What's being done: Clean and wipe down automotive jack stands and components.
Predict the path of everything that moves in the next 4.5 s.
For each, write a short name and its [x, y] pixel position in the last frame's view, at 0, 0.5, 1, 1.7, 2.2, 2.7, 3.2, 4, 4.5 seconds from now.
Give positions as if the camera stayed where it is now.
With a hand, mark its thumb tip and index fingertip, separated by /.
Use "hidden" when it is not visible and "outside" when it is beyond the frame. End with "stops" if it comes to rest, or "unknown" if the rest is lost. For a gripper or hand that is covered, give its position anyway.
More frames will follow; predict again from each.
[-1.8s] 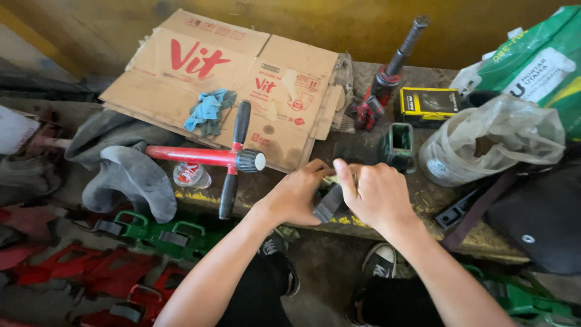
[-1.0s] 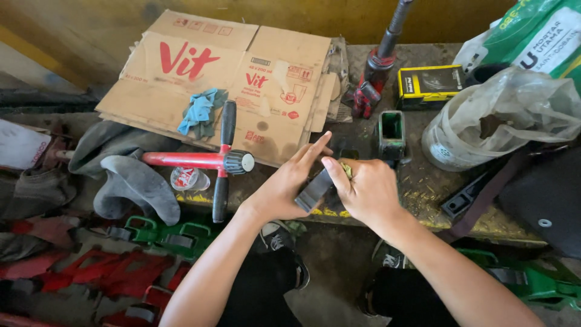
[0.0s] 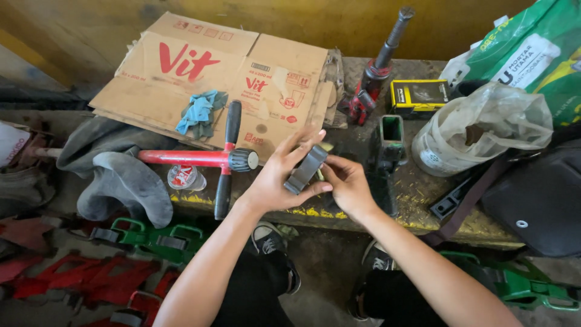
black toothed jack stand ratchet bar: [307, 173] [299, 166] [299, 161] [297, 163] [294, 162] [296, 162] [308, 164] [296, 162] [298, 163]
yellow-green wiping rag: [324, 163] [324, 146] [324, 146] [323, 159] [316, 170] [318, 167] [335, 169] [319, 171] [322, 172]
left hand: [329, 188]/[324, 132] [312, 164]/[311, 137] [313, 161]/[312, 136] [311, 158]/[309, 136] [309, 154]/[309, 138] [307, 149]/[308, 138] [319, 157]/[327, 148] [305, 149]/[315, 137] [308, 149]/[318, 140]

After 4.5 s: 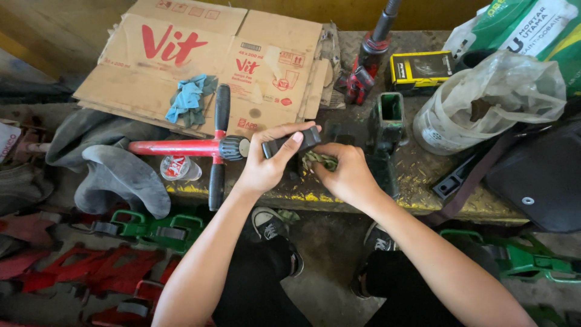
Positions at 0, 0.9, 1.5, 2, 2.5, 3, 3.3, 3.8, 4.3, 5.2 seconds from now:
black toothed jack stand ratchet bar: [292, 153] [291, 155] [294, 156] [294, 155] [293, 155] [260, 158] [252, 163] [261, 170] [250, 176] [230, 164]
yellow-green wiping rag: [319, 161] [312, 160] [311, 167] [309, 172] [308, 176] [299, 145] [298, 144] [297, 142] [295, 139] [303, 169]
left hand: [302, 137]/[313, 127] [300, 140]/[310, 133] [308, 146]/[315, 146] [307, 145]/[312, 148] [306, 145]/[314, 147] [223, 149]/[253, 150] [164, 164]/[220, 160] [177, 175]/[233, 171] [187, 204]/[248, 171] [165, 147]/[205, 129]
right hand: [316, 164]/[313, 153] [312, 163]/[310, 156] [312, 167]/[308, 163] [310, 170]/[310, 165] [310, 175]/[308, 172] [308, 157]/[301, 152] [312, 141]/[319, 164] [310, 145]/[319, 176] [306, 152]/[304, 143] [288, 200]/[301, 175]

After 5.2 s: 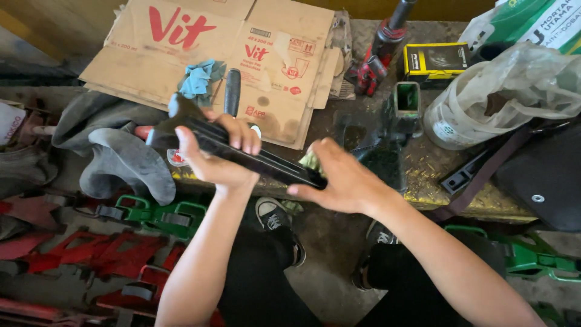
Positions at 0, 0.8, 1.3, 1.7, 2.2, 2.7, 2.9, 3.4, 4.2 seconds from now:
black toothed jack stand ratchet bar: [238, 153] [242, 154] [240, 159] [251, 158] [298, 178] [295, 170] [271, 162] [318, 188] [330, 168]
yellow-green wiping rag: [311, 160] [321, 176] [322, 205] [306, 200] [308, 187] [321, 202] [323, 216] [335, 165] [352, 146]
left hand: [173, 133]/[213, 116] [163, 126]/[210, 115] [163, 124]/[221, 125] [170, 127]/[239, 123] [241, 140]/[306, 137] [238, 131]/[307, 129] [203, 128]/[269, 121] [276, 161]/[332, 162] [330, 183]/[340, 164]
right hand: [295, 191]/[308, 166] [326, 186]/[312, 168] [329, 206]/[318, 195] [309, 214]/[298, 195] [320, 199]/[299, 183] [329, 211]/[312, 188] [336, 227]/[315, 213] [336, 171]/[333, 148] [356, 159]/[338, 132]

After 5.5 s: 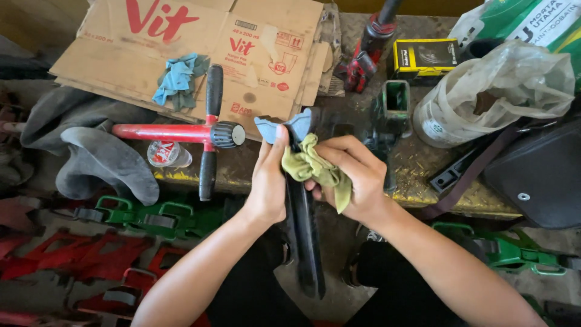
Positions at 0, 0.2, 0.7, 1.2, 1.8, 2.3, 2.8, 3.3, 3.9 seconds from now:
black toothed jack stand ratchet bar: [300, 198] [300, 215] [296, 202] [291, 192] [282, 182] [255, 173] [243, 162] [255, 162] [294, 185]
yellow-green wiping rag: [317, 170] [337, 150] [313, 175] [306, 191] [305, 233] [318, 263] [335, 244] [351, 234] [327, 231]
left hand: [281, 131]/[301, 133] [290, 131]/[316, 148] [276, 127]/[317, 143] [256, 122]/[300, 133] [241, 114]/[287, 147] [198, 111]/[234, 124] [159, 122]/[205, 113] [173, 119]/[224, 108] [253, 132]/[292, 144]
right hand: [318, 167]/[322, 146] [326, 150]/[338, 132] [313, 184]/[306, 158] [307, 202]/[296, 178] [311, 231]/[294, 220] [318, 268]/[303, 257] [331, 254]/[315, 242] [354, 239]/[330, 229] [333, 236]/[316, 228]

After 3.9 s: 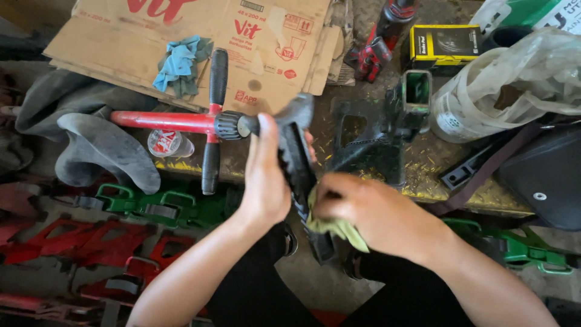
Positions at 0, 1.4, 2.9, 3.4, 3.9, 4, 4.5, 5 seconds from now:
black toothed jack stand ratchet bar: [300, 174] [302, 181] [275, 148] [309, 182] [305, 175] [312, 184] [316, 158] [313, 157]
yellow-green wiping rag: [333, 223] [323, 156] [308, 218] [328, 171] [330, 144] [323, 146] [333, 142] [319, 137]
left hand: [257, 117]/[298, 131] [269, 121]/[319, 125] [206, 113]/[271, 106] [277, 124]/[304, 118] [272, 121]/[302, 109] [292, 128]/[318, 116] [302, 131]/[324, 126] [289, 124]/[322, 102]
right hand: [339, 228]/[321, 220] [317, 175]/[316, 154] [317, 220]/[302, 207] [328, 173]/[321, 151] [331, 145]/[332, 135] [325, 147]/[323, 132] [345, 135]/[336, 123] [309, 138]/[319, 116]

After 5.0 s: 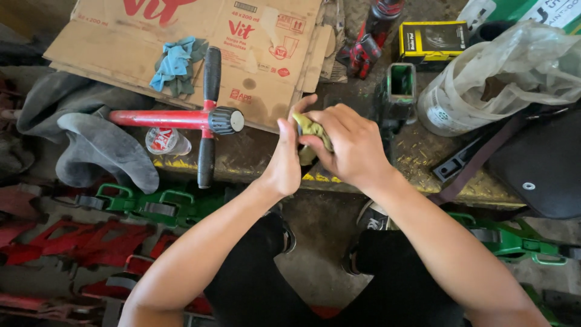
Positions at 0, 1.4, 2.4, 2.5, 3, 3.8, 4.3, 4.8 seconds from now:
black toothed jack stand ratchet bar: [308, 153] [284, 138] [303, 128] [300, 130] [302, 144] [298, 148] [289, 149] [294, 141]
yellow-green wiping rag: [312, 132] [319, 111] [321, 95] [320, 99] [317, 116] [285, 154] [289, 150] [295, 136]
left hand: [283, 121]/[315, 100] [247, 116]/[281, 103] [286, 101]/[308, 80] [286, 104]/[310, 85] [290, 135]/[301, 105] [300, 149]/[305, 107] [263, 123]/[301, 114] [258, 123]/[306, 103]
right hand: [302, 133]/[312, 112] [317, 92]/[326, 93] [319, 83]/[312, 95] [312, 93]/[317, 102] [320, 103]/[314, 103] [285, 148]/[280, 137] [278, 161]/[284, 130] [287, 145]/[297, 130]

